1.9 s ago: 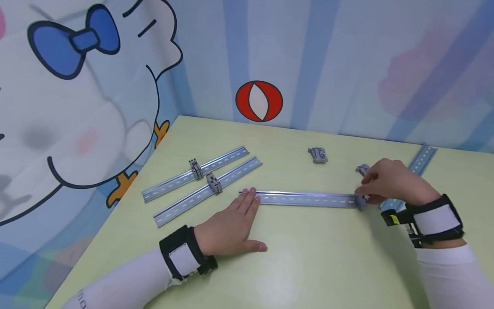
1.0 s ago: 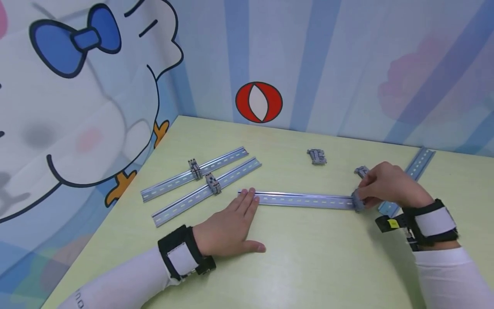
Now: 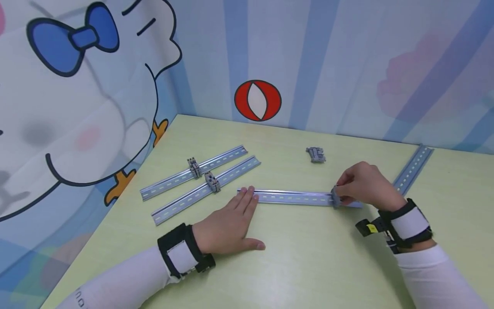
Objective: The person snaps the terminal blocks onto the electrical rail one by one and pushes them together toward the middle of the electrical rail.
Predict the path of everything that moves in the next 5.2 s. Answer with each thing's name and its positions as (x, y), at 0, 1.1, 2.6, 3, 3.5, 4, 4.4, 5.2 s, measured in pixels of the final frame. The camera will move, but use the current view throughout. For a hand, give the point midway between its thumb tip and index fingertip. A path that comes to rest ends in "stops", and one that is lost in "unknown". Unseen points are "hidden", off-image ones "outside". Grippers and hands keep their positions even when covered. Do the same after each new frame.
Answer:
gray terminal block: (336, 197) (308, 196) (295, 194) stops
gray terminal block: (362, 170) (362, 170) (362, 170) (363, 170) (363, 170) (365, 170) (363, 173) (363, 184)
right hand: (328, 189) (302, 187) (298, 180) (341, 162) (357, 171) (358, 171) (355, 173) (353, 179)

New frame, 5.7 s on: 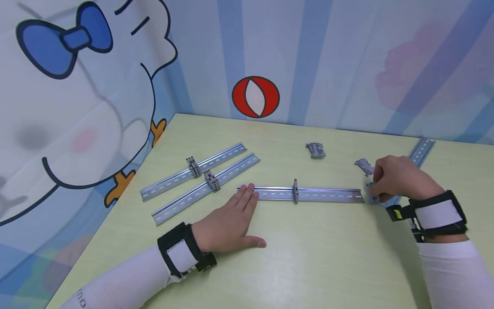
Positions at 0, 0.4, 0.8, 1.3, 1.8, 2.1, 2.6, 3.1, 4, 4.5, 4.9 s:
gray terminal block: (371, 192) (363, 195) (360, 194) (359, 193) (359, 192) (360, 193) (346, 192) (333, 192) (308, 191) (300, 191) (299, 191)
right hand: (361, 187) (354, 189) (351, 187) (350, 185) (350, 185) (349, 188) (338, 188) (326, 187) (303, 187) (296, 189) (294, 188)

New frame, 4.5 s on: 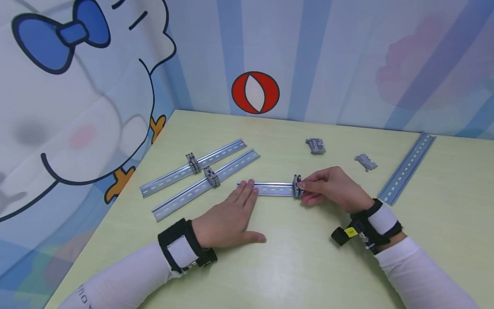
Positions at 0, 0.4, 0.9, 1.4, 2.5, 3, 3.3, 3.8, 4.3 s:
gray terminal block: (366, 162) (366, 162) (366, 162) (366, 162) (370, 171) (373, 176) (371, 182) (363, 189) (361, 189)
right hand: (295, 185) (294, 184) (313, 169) (351, 158) (360, 170) (362, 173) (359, 178) (353, 182) (351, 181)

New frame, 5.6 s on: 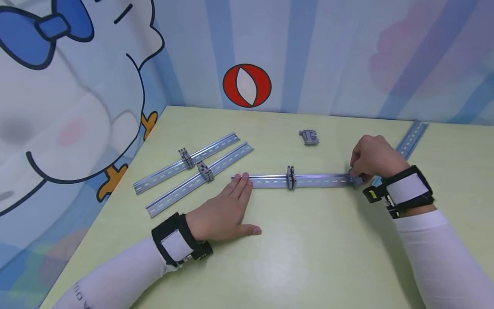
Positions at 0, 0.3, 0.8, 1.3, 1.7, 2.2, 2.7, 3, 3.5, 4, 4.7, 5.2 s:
gray terminal block: (289, 178) (289, 178) (289, 178) (289, 178) (289, 178) (289, 178) (289, 178) (289, 178) (289, 178) (289, 178) (269, 179) (260, 177)
gray terminal block: (293, 178) (293, 178) (293, 178) (293, 178) (293, 178) (293, 178) (293, 178) (293, 178) (293, 178) (293, 178) (272, 178) (263, 176)
gray terminal block: (354, 179) (353, 180) (354, 178) (353, 178) (349, 178) (333, 178) (317, 178) (307, 178) (296, 178) (295, 178) (276, 178) (266, 175)
slotted metal rail: (293, 181) (293, 181) (293, 181) (293, 181) (293, 181) (293, 181) (293, 181) (293, 181) (293, 181) (293, 181) (275, 180) (263, 179)
right hand: (342, 171) (344, 172) (346, 167) (347, 171) (343, 171) (327, 171) (311, 172) (302, 173) (292, 173) (295, 172) (319, 169) (296, 170)

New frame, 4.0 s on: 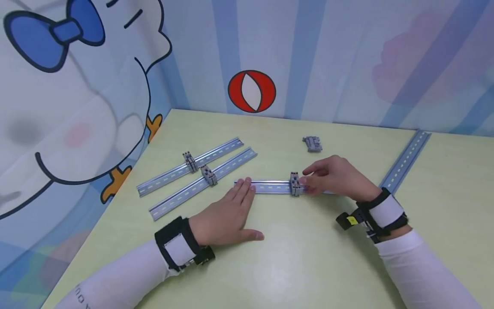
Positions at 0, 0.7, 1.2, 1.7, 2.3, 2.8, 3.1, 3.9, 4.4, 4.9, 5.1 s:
gray terminal block: (292, 184) (272, 184) (263, 182) (247, 175) (243, 172) stops
gray terminal block: (295, 184) (275, 183) (266, 181) (249, 174) (245, 171) stops
gray terminal block: (298, 184) (279, 183) (269, 180) (252, 173) (248, 170) stops
slotted metal rail: (296, 187) (278, 185) (266, 183) (249, 178) (244, 176) stops
slotted metal rail: (402, 164) (402, 164) (402, 164) (402, 164) (402, 164) (402, 164) (407, 161) (396, 169) (353, 186) (318, 211) (307, 208)
left hand: (258, 206) (243, 218) (232, 222) (224, 221) (247, 205) (342, 190) (369, 188) (350, 178) (303, 185) (266, 201) (261, 205)
right hand: (298, 177) (322, 175) (299, 175) (283, 164) (315, 151) (397, 143) (404, 151) (404, 155) (378, 173) (355, 201) (348, 196)

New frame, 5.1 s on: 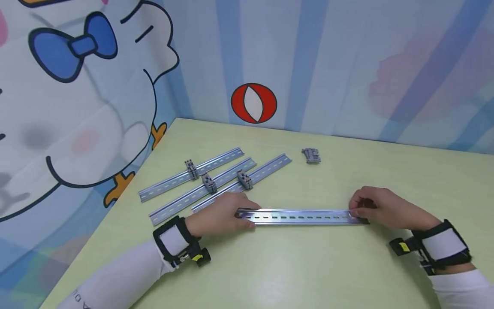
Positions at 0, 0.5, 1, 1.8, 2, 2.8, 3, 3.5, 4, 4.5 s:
slotted metal rail: (302, 217) (298, 214) (291, 208) stops
gray terminal block: (311, 154) (311, 154) (310, 155) (319, 152) (325, 155) (355, 202) (354, 204) (350, 203) stops
left hand: (258, 213) (254, 209) (261, 225) stops
right hand: (344, 207) (323, 179) (308, 154) (313, 151) (318, 154) (343, 196) (343, 197) (343, 197) (340, 194) (338, 195)

